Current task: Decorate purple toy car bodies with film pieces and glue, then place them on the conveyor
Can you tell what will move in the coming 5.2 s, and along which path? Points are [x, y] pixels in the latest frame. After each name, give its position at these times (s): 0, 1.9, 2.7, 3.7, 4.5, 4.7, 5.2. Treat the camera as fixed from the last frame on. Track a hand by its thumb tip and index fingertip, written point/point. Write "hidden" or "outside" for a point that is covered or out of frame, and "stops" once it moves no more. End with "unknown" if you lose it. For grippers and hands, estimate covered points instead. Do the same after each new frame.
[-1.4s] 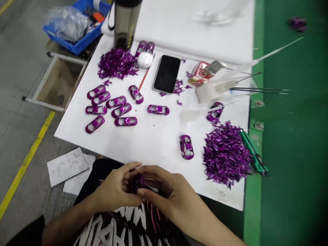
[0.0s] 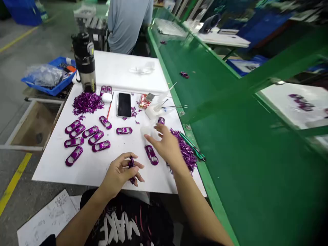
purple toy car body: [132, 169] [132, 154] [133, 158] [127, 156] [138, 161] [138, 157] [140, 165]
small purple film piece: hidden hidden hidden [127, 129] [150, 152] hidden hidden
left hand: [142, 167]/[138, 159] [142, 154]/[135, 144] [135, 155]/[134, 146] [129, 150]/[124, 143] [143, 162]/[138, 150] [141, 161]/[136, 151] [144, 173]/[132, 145]

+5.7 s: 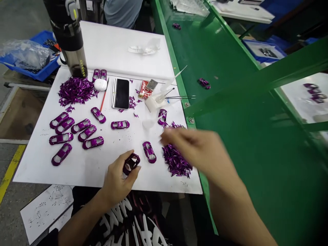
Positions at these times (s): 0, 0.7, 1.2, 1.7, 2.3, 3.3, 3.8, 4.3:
purple toy car body: [131, 164] [133, 163] [134, 163] [131, 170] [128, 162] [310, 156] [325, 208] [325, 208]
purple toy car body: [204, 83] [204, 83] [204, 83] [204, 83] [204, 83] [243, 100] [257, 106] [123, 162]
thin needle applicator: [170, 91] [155, 125] [142, 155] [157, 122] [170, 92] stops
left hand: [138, 166]/[133, 150] [129, 163]/[133, 155] [129, 162]/[133, 155] [140, 176]/[141, 163] [124, 168]/[121, 153] [135, 159]/[136, 154] [134, 157]/[138, 155] [124, 152]/[122, 144]

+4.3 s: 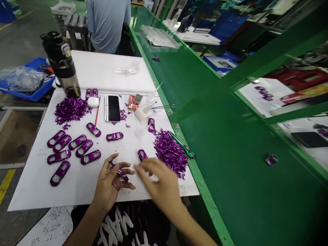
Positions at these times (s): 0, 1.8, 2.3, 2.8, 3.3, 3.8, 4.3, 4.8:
white glue bottle: [139, 132] [169, 181] [141, 132] [136, 128] [131, 125] stops
small purple film piece: hidden hidden hidden hidden [157, 132] [152, 144] [134, 163] [122, 164]
left hand: [120, 163]/[117, 155] [130, 172]/[121, 154] [129, 172]/[121, 154] [131, 174]/[121, 155] [134, 174]/[123, 158] [120, 163]/[121, 156] [116, 162]/[122, 156] [119, 163]/[123, 160]
right hand: [136, 161]/[135, 164] [165, 158]/[166, 172] [137, 134]/[141, 139] [119, 123]/[119, 125] [158, 133]/[157, 134] [151, 143]/[153, 146] [139, 166]/[134, 165] [129, 170]/[122, 165]

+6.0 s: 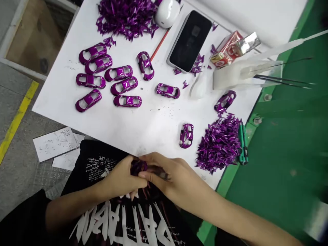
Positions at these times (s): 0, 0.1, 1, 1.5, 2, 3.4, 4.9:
purple toy car body: [138, 167] [140, 161] [137, 161] [186, 130] [180, 123] [174, 120] [177, 125]
white glue bottle: [199, 86] [199, 86] [199, 86] [209, 73] [286, 150] [267, 112] hidden
left hand: [144, 183]/[145, 171] [146, 176]/[146, 171] [146, 180]/[155, 156] [231, 131]/[192, 114] [209, 132]/[186, 104] [196, 123]/[183, 104] [207, 121]/[176, 109]
right hand: [143, 168]/[137, 161] [144, 164]/[140, 157] [148, 164]/[140, 162] [215, 71]/[217, 75] outside/[324, 138] [317, 98]/[278, 102] [217, 43]/[189, 49]

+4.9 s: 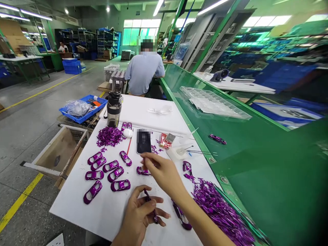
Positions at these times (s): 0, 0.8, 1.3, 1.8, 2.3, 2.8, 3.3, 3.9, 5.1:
purple toy car body: [151, 206] [167, 203] [163, 198] [170, 213] [158, 216] [161, 221] [164, 220] [166, 214] [165, 217]
thin needle applicator: [189, 148] [189, 148] [189, 148] [189, 148] [195, 147] [184, 147] [185, 150] [176, 223] [200, 150]
small purple film piece: [142, 156] [176, 200] hidden hidden hidden hidden hidden hidden hidden
left hand: [157, 199]/[149, 190] [167, 208]/[155, 193] [162, 213]/[154, 197] [167, 232]/[157, 193] [160, 217]/[159, 205] [156, 222]/[160, 211] [156, 222]/[164, 212] [158, 219]/[162, 209] [167, 226]/[168, 208]
right hand: [145, 158]/[139, 157] [179, 206]/[174, 197] [161, 208]/[152, 198] [164, 220]/[154, 204] [200, 146]/[196, 142] [190, 146]/[185, 144] [192, 149]/[186, 144] [194, 209]/[194, 200] [208, 147]/[207, 144]

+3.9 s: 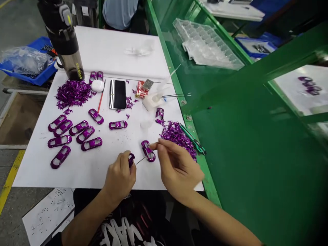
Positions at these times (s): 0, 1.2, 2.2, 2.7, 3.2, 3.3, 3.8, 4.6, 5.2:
purple toy car body: [131, 159] [128, 163] [210, 165] outside hidden hidden hidden hidden hidden
purple toy car body: [214, 72] [214, 72] [214, 72] [236, 117] [122, 172] [118, 171] [110, 160] [108, 154] [106, 154]
white glue bottle: [147, 125] [147, 125] [147, 125] [147, 125] [147, 125] [147, 125] [184, 133] [157, 169] hidden
thin needle applicator: [144, 158] [177, 88] hidden hidden hidden [165, 91] stops
left hand: [128, 160]/[132, 152] [135, 164]/[136, 151] [130, 158]/[133, 143] [136, 158]/[139, 152] [137, 157]/[132, 144] [131, 153]/[125, 140] [130, 154]/[123, 140] stops
right hand: [159, 146]/[160, 139] [188, 78]/[186, 76] [196, 163]/[201, 161] [218, 114]/[222, 118] unknown

